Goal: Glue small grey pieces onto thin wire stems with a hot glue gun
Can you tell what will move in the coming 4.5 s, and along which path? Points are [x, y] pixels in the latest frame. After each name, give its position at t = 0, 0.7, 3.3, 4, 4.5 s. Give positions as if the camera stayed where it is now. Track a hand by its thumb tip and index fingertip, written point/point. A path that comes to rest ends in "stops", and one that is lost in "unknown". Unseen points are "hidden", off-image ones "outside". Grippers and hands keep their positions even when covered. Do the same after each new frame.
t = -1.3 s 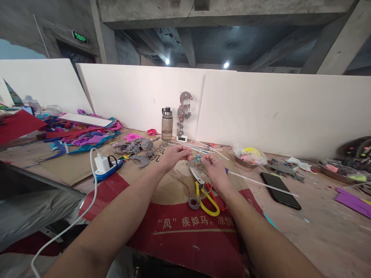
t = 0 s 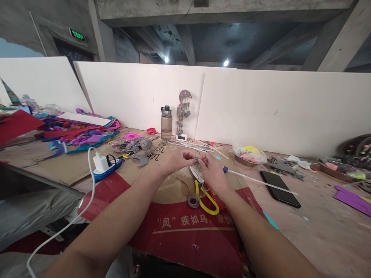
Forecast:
grey and teal ornament on thin wire: [197, 160] [178, 144] [183, 142] stops
blue hot glue gun: [224, 169] [224, 169] [215, 143] [204, 148] [205, 148]
left hand: [198, 162]/[198, 161] [179, 145]/[177, 146] [182, 142]/[181, 143] stops
right hand: [199, 160]/[199, 163] [194, 158]/[195, 164] [207, 152]/[209, 149] [201, 158]/[203, 151] [202, 157]/[204, 149]

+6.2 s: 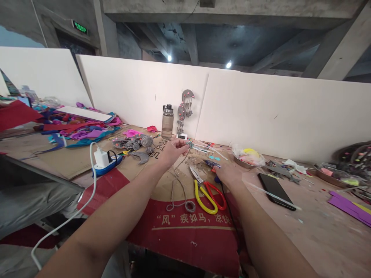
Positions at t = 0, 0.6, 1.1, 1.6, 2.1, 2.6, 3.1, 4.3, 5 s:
grey and teal ornament on thin wire: [191, 144] [198, 153] stops
blue hot glue gun: [215, 164] [224, 170] stops
left hand: [191, 146]/[188, 147] [196, 153]/[196, 154] [199, 156]/[201, 156] [199, 154]/[197, 155] [200, 154]/[199, 155] [202, 157]/[199, 155] [200, 158]/[201, 157] unknown
right hand: [214, 163]/[219, 166] [196, 156]/[203, 153] [202, 154]/[202, 157] [203, 155]/[203, 157] [204, 154]/[203, 158] [204, 154]/[203, 158] [205, 153]/[203, 160] [204, 153]/[204, 161] [202, 154]/[201, 154]

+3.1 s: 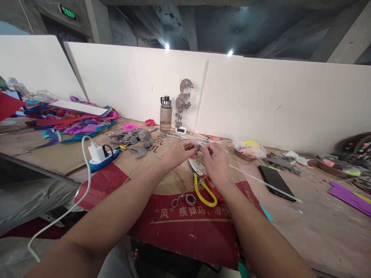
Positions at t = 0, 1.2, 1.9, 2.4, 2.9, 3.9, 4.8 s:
grey and teal ornament on thin wire: [198, 147] [199, 147] [197, 147] [203, 149] [199, 153] [197, 155] [194, 154]
right hand: [204, 145]/[202, 152] [204, 145]/[203, 154] [201, 147]/[200, 146] [206, 146]/[205, 153] [202, 150]/[203, 156] [200, 153]/[199, 156] [199, 152]/[197, 153]

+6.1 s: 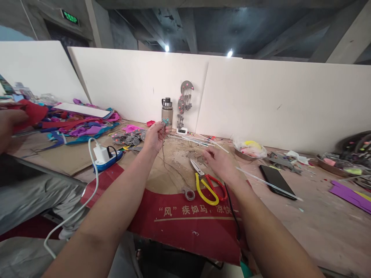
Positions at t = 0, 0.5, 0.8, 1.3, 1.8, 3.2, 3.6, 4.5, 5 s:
grey and teal ornament on thin wire: [165, 122] [186, 134] [185, 135] [184, 134] [186, 136] [184, 134] [194, 143] [198, 146] [197, 147]
blue hot glue gun: [220, 160] [215, 159] [214, 154] [209, 140] [206, 142] [216, 147] [213, 160] stops
left hand: [166, 124]/[164, 124] [185, 135]/[183, 137] [186, 136]/[182, 138] [184, 135]/[179, 137] [186, 137]/[181, 139] [186, 136]/[182, 139] [191, 145]/[191, 145] [194, 149]/[196, 148] [195, 149]/[196, 150]
right hand: [204, 152]/[203, 158] [215, 165]/[217, 163] unknown

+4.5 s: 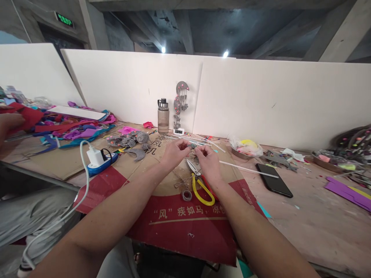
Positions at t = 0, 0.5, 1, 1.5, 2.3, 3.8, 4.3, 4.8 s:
grey and teal ornament on thin wire: [193, 146] [192, 147] [193, 147] [196, 151] [191, 148] [155, 122] [168, 125] [175, 132]
blue hot glue gun: [206, 160] [206, 160] [206, 160] [206, 160] [206, 160] [206, 160] [206, 160] [211, 143]
left hand: [189, 149]/[191, 148] [190, 149]/[191, 150] [192, 149]/[191, 151] [194, 153]/[197, 153] [188, 151]/[189, 153] [154, 124]/[154, 123] [167, 126]/[167, 127] [175, 130]/[173, 134]
right hand: [197, 149]/[197, 153] [197, 149]/[197, 157] [196, 149]/[197, 149] [200, 150]/[199, 153] [195, 152]/[194, 151] [172, 172]/[172, 180] [207, 165]/[212, 164] [208, 151]/[211, 147]

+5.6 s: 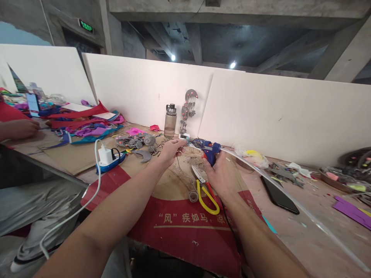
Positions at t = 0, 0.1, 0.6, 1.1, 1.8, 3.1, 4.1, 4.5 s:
grey and teal ornament on thin wire: [187, 141] [188, 141] [188, 142] [189, 142] [189, 142] [193, 142] [203, 151] [203, 153]
blue hot glue gun: [209, 148] [209, 148] [208, 149] [208, 149] [208, 150] [218, 163] hidden hidden
left hand: [189, 141]/[185, 144] [189, 141]/[186, 145] [189, 142]/[185, 146] [189, 142]/[185, 146] [189, 142]/[184, 146] [192, 143]/[189, 146] [202, 153]/[201, 152] [205, 157]/[202, 155]
right hand: [205, 158]/[210, 154] [205, 157]/[211, 155] [205, 158]/[209, 153] [204, 159]/[208, 153] [204, 160]/[208, 155] [215, 165]/[222, 170] [209, 152]/[207, 156] [209, 152]/[207, 160]

